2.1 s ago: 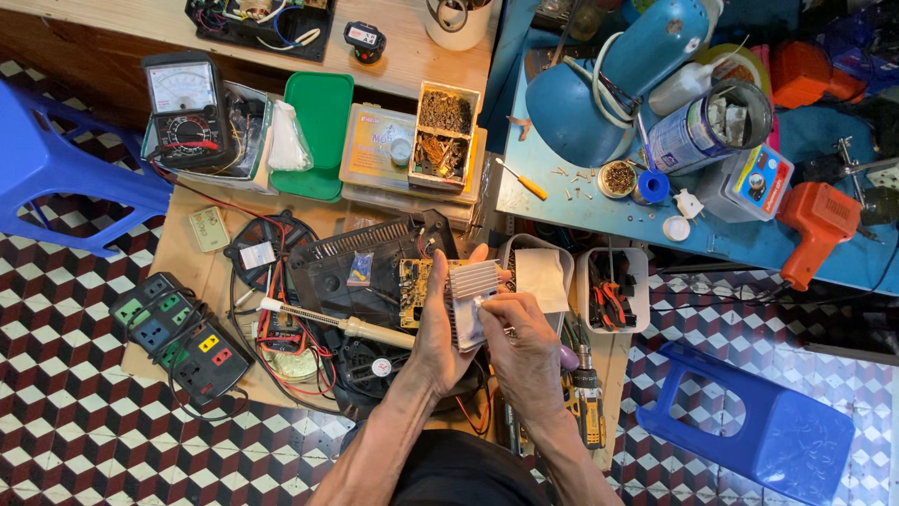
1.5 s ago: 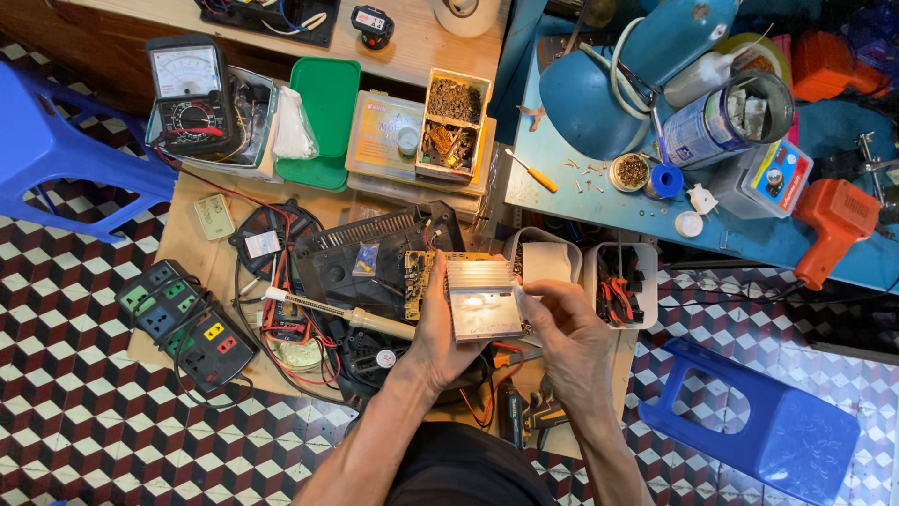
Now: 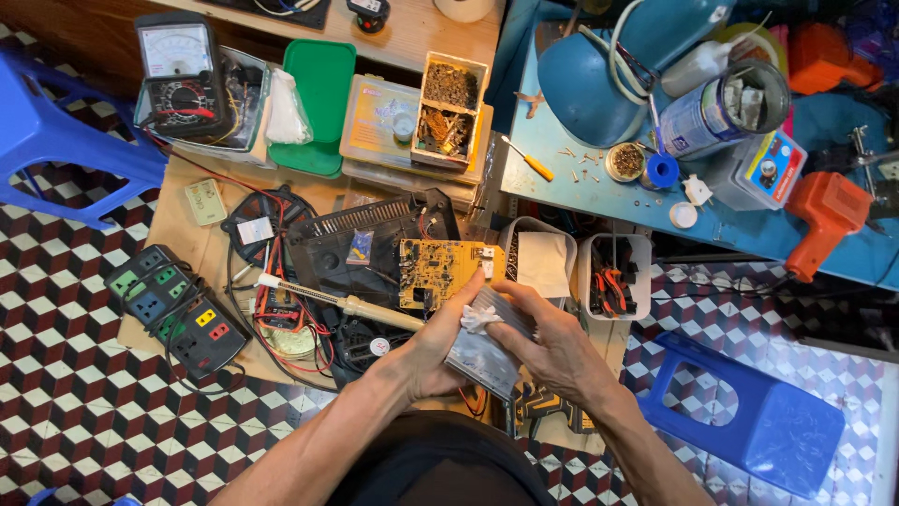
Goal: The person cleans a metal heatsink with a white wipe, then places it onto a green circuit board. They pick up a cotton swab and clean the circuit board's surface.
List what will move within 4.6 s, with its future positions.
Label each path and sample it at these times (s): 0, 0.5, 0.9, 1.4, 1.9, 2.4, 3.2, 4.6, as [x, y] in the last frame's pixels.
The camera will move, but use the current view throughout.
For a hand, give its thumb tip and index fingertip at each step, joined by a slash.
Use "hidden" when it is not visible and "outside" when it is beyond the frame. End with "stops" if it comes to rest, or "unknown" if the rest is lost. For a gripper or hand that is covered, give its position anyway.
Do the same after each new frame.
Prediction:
finned silver metal heatsink: [490, 344] [470, 327] [470, 321] [370, 316] [245, 312] [237, 300] [377, 282] [447, 271]
small crumpled white wipe: [478, 318] [462, 317] [465, 319] [381, 307] [328, 194] [313, 180] [323, 221] [323, 221]
white tissue sheet: [542, 264] [542, 264] [542, 264] [542, 264] [542, 264] [542, 264] [536, 279] [564, 273]
left hand: [476, 271]/[523, 308] [445, 271]/[494, 295] [435, 273]/[479, 269] [325, 298]/[349, 263] [177, 294]/[245, 278] [176, 273]/[244, 269] [325, 237]/[398, 252] [400, 227]/[472, 245]
right hand: [497, 331]/[500, 286] [468, 336]/[477, 307] [468, 323]/[472, 312] [392, 302]/[397, 302] [342, 197]/[351, 195] [327, 192]/[334, 186] [552, 315]/[563, 301] [567, 288]/[573, 305]

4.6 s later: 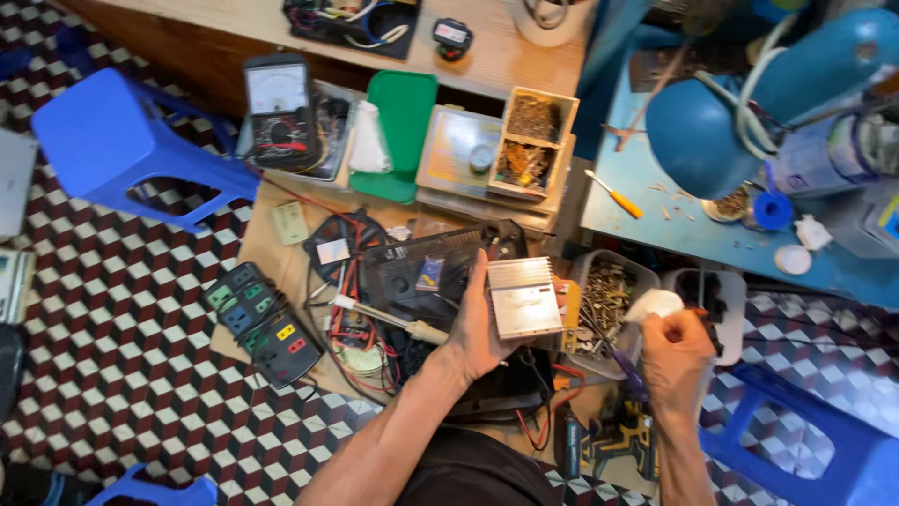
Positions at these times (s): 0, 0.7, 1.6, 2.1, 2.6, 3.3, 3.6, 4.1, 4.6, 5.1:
finned silver metal heatsink: [524, 297] [553, 301] [558, 288] [556, 297] [556, 304] [548, 295] [554, 315] [556, 314] [540, 337] [539, 320]
white tissue sheet: [653, 305] [572, 302] [572, 295] [570, 306] [578, 315] [596, 328] [568, 326] [513, 334] [554, 350] [520, 337]
left hand: [478, 249]/[552, 270] [523, 257]/[580, 291] [528, 252]/[582, 295] [524, 257]/[577, 289] [528, 251]/[576, 281] [516, 238]/[583, 269] [534, 251]/[588, 291] [541, 268]/[581, 317] [520, 278]/[572, 310] [500, 281]/[554, 313]
right hand: [654, 318]/[659, 336] [564, 321]/[563, 312] [560, 327]/[559, 319] [555, 347]/[555, 337] [577, 346]/[573, 334] [615, 344]/[620, 318] [586, 351]/[586, 326] [554, 387]/[524, 349] [551, 362]/[563, 344] [518, 377]/[522, 339]

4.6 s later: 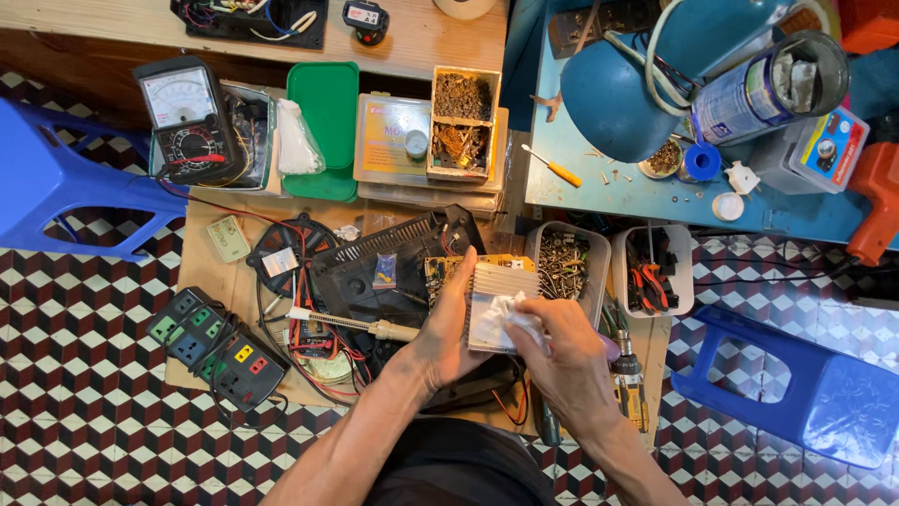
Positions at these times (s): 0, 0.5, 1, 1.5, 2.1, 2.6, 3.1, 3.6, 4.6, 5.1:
finned silver metal heatsink: [500, 306] [497, 289] [489, 299] [487, 309] [470, 293] [471, 292] [464, 291] [467, 284] [489, 266] [485, 260]
white tissue sheet: [511, 318] [473, 310] [497, 306] [503, 302] [491, 284] [472, 308] [482, 286] [488, 285] [562, 308] [493, 288]
left hand: [471, 250]/[528, 274] [453, 256]/[511, 279] [453, 265]/[497, 267] [456, 268]/[503, 269] [448, 271]/[478, 248] [445, 274]/[477, 245] [442, 270]/[477, 244] [441, 266]/[471, 235] [447, 237]/[489, 224] [448, 243]/[474, 214]
right hand: [514, 329]/[523, 309] [483, 350]/[480, 311] [505, 317]/[508, 298] [509, 295]/[515, 279] [487, 306]/[492, 294] [482, 303]/[488, 297] [480, 296]/[487, 288] [478, 277]/[491, 277] [582, 281]/[573, 274] [493, 289]/[500, 273]

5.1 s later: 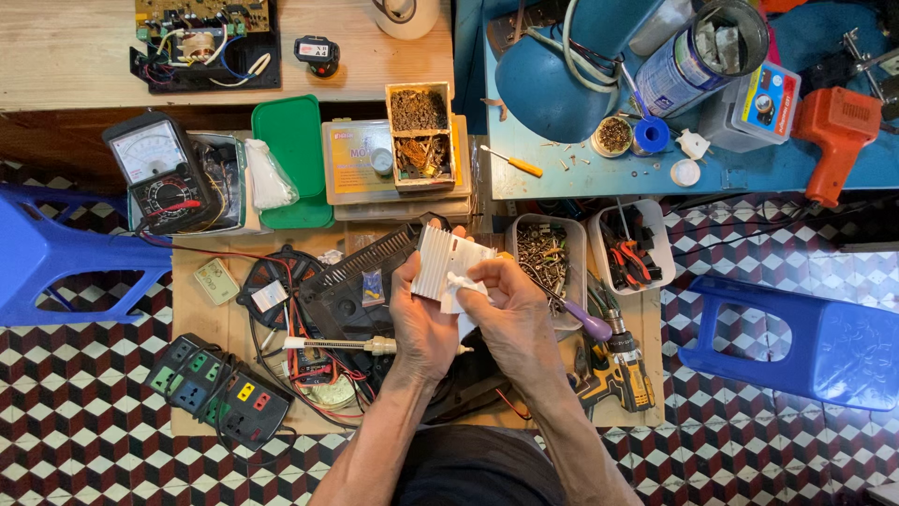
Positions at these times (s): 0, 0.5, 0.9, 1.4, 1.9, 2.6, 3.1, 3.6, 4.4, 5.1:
finned silver metal heatsink: [452, 267] [454, 260] [447, 264] [427, 287] [403, 289] [412, 304] [358, 323] [254, 354] [384, 324] [431, 305]
white tissue sheet: [462, 292] [461, 297] [464, 292] [483, 278] [514, 258] [464, 260] [434, 261] [373, 207] [376, 223] [376, 223]
left hand: [413, 256]/[437, 225] [420, 256]/[442, 218] [420, 258]/[441, 223] [401, 284]/[424, 250] [359, 278]/[395, 251] [383, 289]/[421, 267] [324, 312]/[356, 279] [204, 352]/[240, 316] [342, 302]/[389, 284] [392, 279]/[426, 265]
right hand: [461, 293]/[467, 277] [449, 293]/[458, 291] [451, 283]/[454, 285] [453, 257]/[457, 266] [485, 278]/[486, 258] [427, 286]/[439, 278] [371, 282]/[384, 283] [298, 250]/[300, 236] [403, 288]/[400, 283] [450, 275]/[446, 263]

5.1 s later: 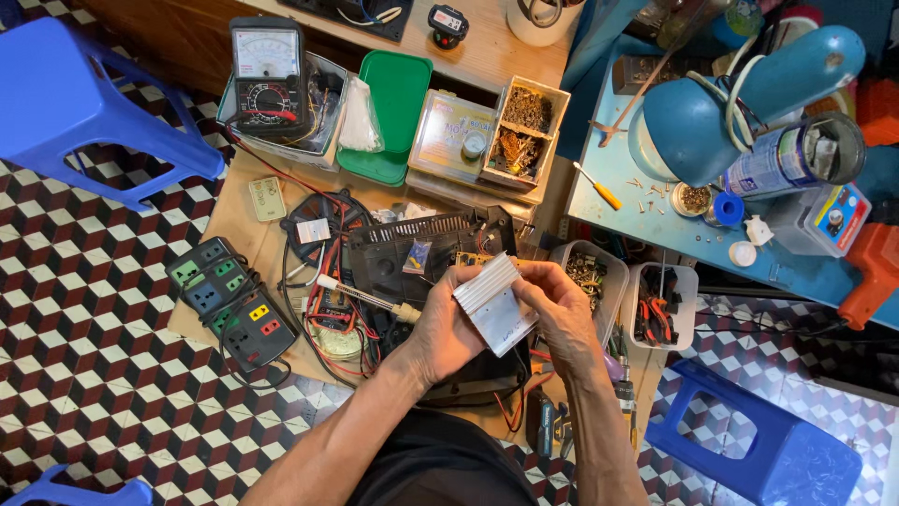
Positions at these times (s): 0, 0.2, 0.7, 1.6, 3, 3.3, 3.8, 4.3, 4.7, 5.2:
finned silver metal heatsink: [497, 304] [499, 302] [474, 283] [517, 300] [519, 319] [528, 322] [521, 279] [488, 270] [515, 281] [540, 299]
yellow circuit board: [473, 261] [473, 261] [473, 261] [473, 261] [473, 261] [473, 261] [473, 261] [473, 261] [473, 261] [573, 327]
left hand: [477, 266]/[509, 265] [477, 266]/[508, 267] [446, 254]/[481, 251] [481, 278]/[498, 272] [507, 308]/[497, 291] [503, 304]/[497, 299] [468, 264]/[527, 311] [488, 312]/[461, 258] [506, 314]/[499, 251] [525, 329]/[534, 267]
right hand: [523, 283]/[518, 271] [521, 282]/[517, 270] [545, 307]/[550, 281] [555, 310]/[539, 293] [554, 320]/[546, 296] [558, 307]/[548, 287] [567, 264]/[547, 243] [607, 233]/[575, 236] [592, 362]/[596, 345] [580, 344]/[576, 331]

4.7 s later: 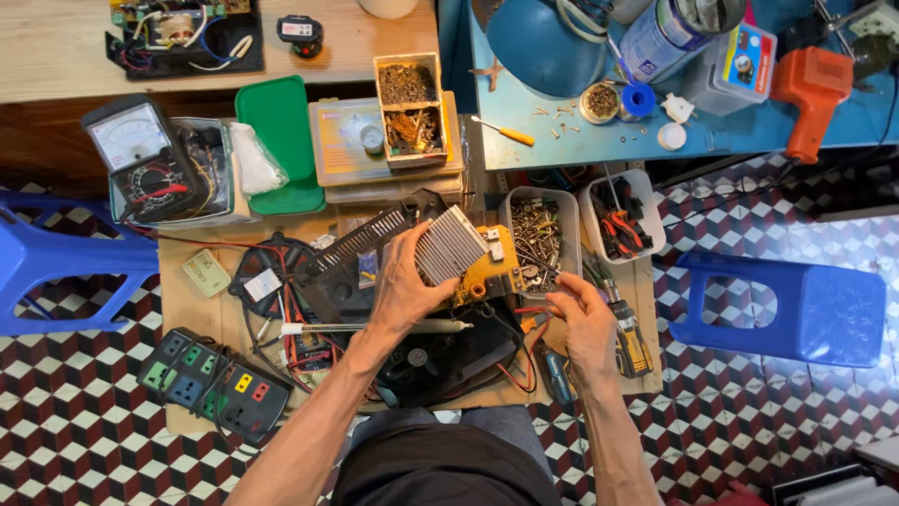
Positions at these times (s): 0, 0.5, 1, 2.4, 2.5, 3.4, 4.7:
finned silver metal heatsink: [449, 246] [482, 253] [473, 248] [467, 258] [467, 258] [460, 257] [445, 255]
yellow circuit board: [489, 266] [515, 264] [508, 258] [507, 241] [507, 241] [513, 240] [498, 245]
left hand: [453, 281]/[422, 223] [479, 288]/[464, 224] [468, 282]/[453, 220] [467, 299]/[454, 236] [463, 296]/[453, 241] [429, 263]/[475, 263] [407, 260]/[467, 261]
right hand: [556, 293]/[560, 274] [540, 280]/[536, 269] [534, 271]/[530, 259] [522, 265]/[515, 255] [521, 268]/[515, 257] [522, 269]/[515, 260] [514, 279]/[508, 271]

